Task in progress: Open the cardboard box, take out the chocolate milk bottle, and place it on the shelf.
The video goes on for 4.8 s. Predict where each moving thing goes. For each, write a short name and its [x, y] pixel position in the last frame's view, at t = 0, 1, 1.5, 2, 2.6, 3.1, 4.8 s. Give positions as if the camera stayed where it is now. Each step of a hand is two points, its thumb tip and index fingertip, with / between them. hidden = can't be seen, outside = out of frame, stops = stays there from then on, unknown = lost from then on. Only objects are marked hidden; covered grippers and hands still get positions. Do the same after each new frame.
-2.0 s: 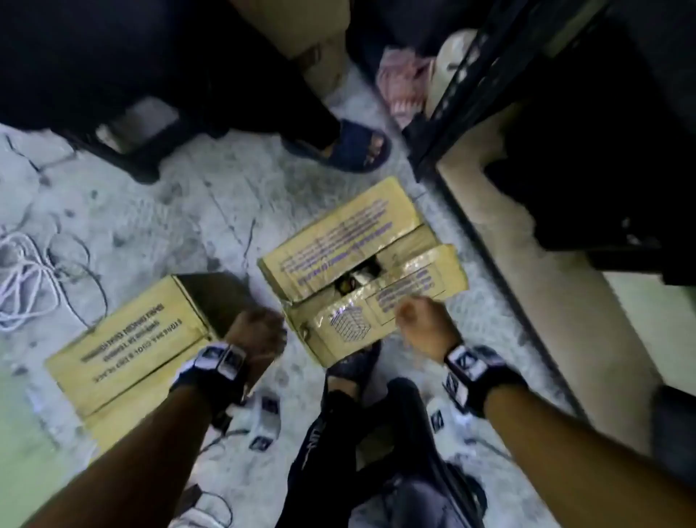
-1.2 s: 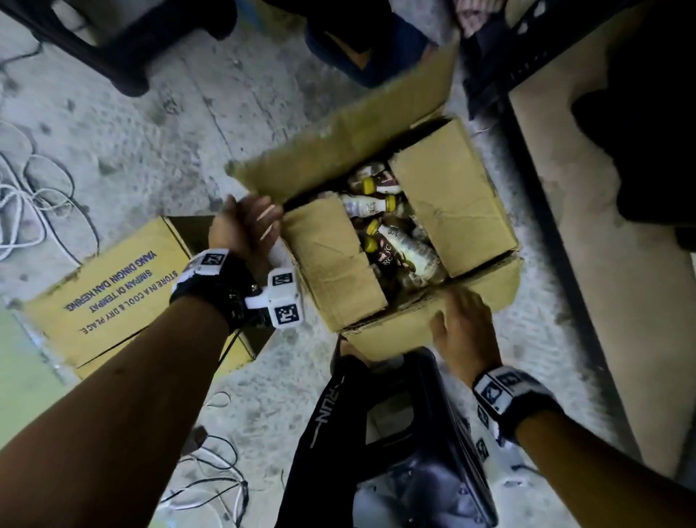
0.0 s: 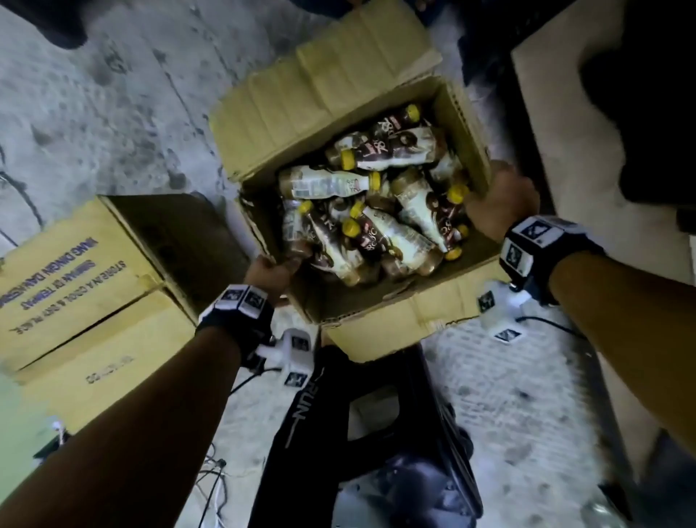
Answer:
cardboard box of bottles: [364, 201] [525, 350] [565, 437] [578, 453] [582, 461] stops
chocolate milk bottle: [333, 244] [333, 244] [333, 244] [333, 244] [498, 396] outside hidden
chocolate milk bottle: [424, 209] [424, 209] [424, 209] [424, 209] [517, 441] outside hidden
left hand: [297, 260]/[289, 264] [437, 268]/[431, 261] [497, 336]/[496, 318] [531, 360]/[528, 334] [493, 385]/[485, 347] outside unknown
right hand: [474, 191]/[497, 173] [576, 401]/[574, 405] [577, 488]/[570, 482] [588, 480]/[585, 472] [548, 450]/[556, 450] outside unknown

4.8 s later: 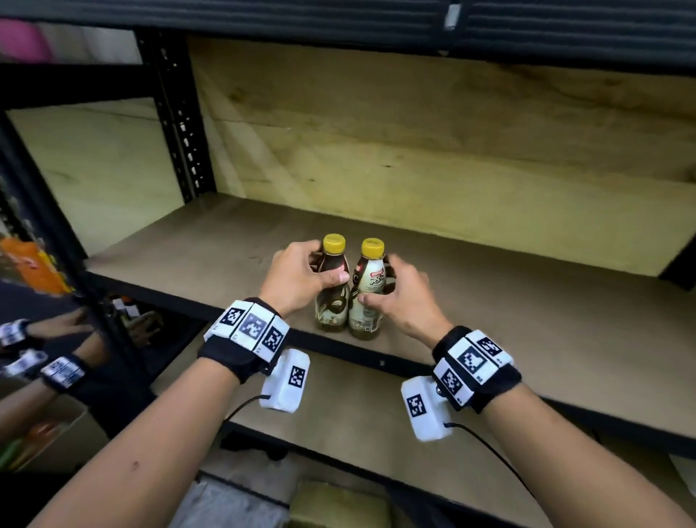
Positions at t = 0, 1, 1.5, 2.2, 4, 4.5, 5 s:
chocolate milk bottle: [333, 283] [206, 159] [201, 156] [200, 164] stops
chocolate milk bottle: [369, 288] [248, 193] [227, 171] [223, 165] stops
left hand: [349, 276]/[339, 260] [206, 155]/[199, 142] [201, 148]/[203, 148] [244, 201]/[244, 202] outside unknown
right hand: [358, 295]/[370, 269] [232, 191]/[244, 178] [219, 172]/[234, 158] [262, 215]/[277, 211] outside outside outside

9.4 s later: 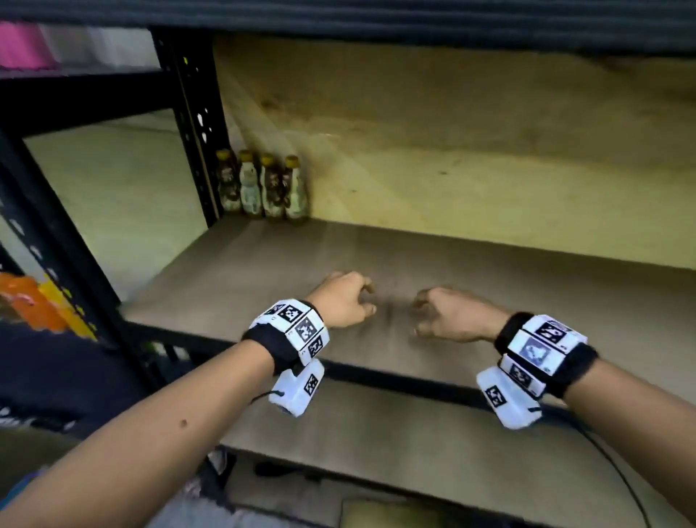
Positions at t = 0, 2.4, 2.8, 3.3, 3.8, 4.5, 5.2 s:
chocolate milk bottle: hidden outside outside [487, 491] [503, 334] [435, 304] [314, 198]
chocolate milk bottle: hidden outside outside [561, 495] [553, 351] [477, 308] [342, 214]
left hand: [376, 307]/[373, 288] outside outside [503, 499]/[475, 462] [524, 333]/[492, 306] [445, 317]/[422, 290] [328, 211]/[313, 202]
right hand: [412, 331]/[415, 306] outside outside [550, 475]/[565, 443] [535, 307]/[547, 286] [451, 326]/[457, 305] [329, 229]/[349, 222]

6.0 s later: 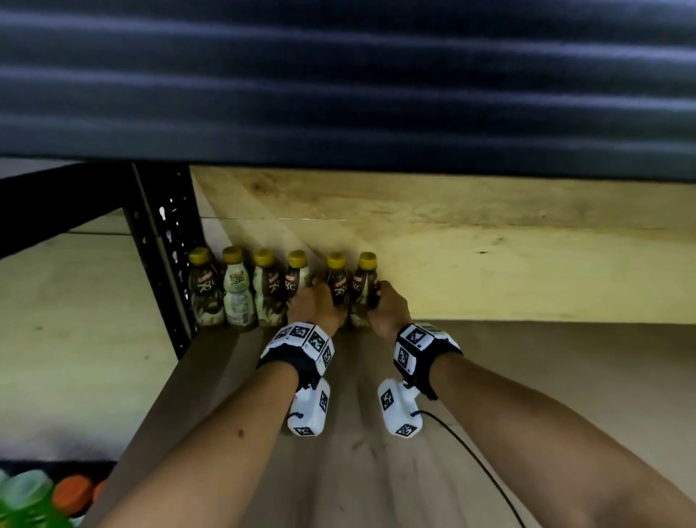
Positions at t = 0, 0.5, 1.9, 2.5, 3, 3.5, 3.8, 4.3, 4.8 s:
left hand: [346, 301]/[323, 291] [378, 338]/[368, 343] outside outside outside outside outside outside outside
right hand: [356, 311]/[372, 294] [430, 351]/[430, 326] outside outside outside outside outside outside outside

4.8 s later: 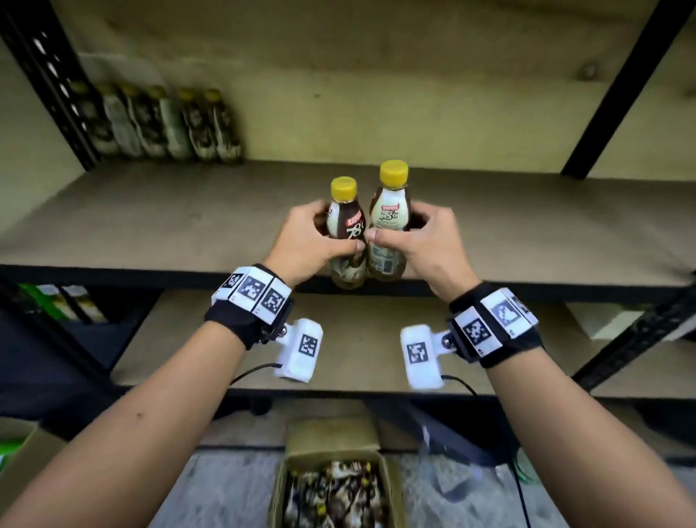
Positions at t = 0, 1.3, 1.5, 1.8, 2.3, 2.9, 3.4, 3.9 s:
chocolate milk bottle: [346, 233] [311, 213] [288, 196] [257, 165] [245, 124] stops
chocolate milk bottle: [388, 221] [345, 213] [318, 198] [277, 171] [268, 145] [267, 128] stops
left hand: [361, 248]/[347, 220] [324, 203]/[305, 172] [300, 188]/[284, 167] [264, 157]/[247, 139] [241, 121]/[236, 109] [247, 121]/[236, 106] [214, 126]/[215, 120] [284, 237]/[280, 240]
right hand: [367, 235]/[377, 217] [336, 220]/[353, 188] [308, 206]/[315, 185] [270, 169]/[279, 160] [259, 146]/[273, 134] [260, 128]/[274, 119] [273, 138]/[291, 123] [314, 250]/[318, 246]

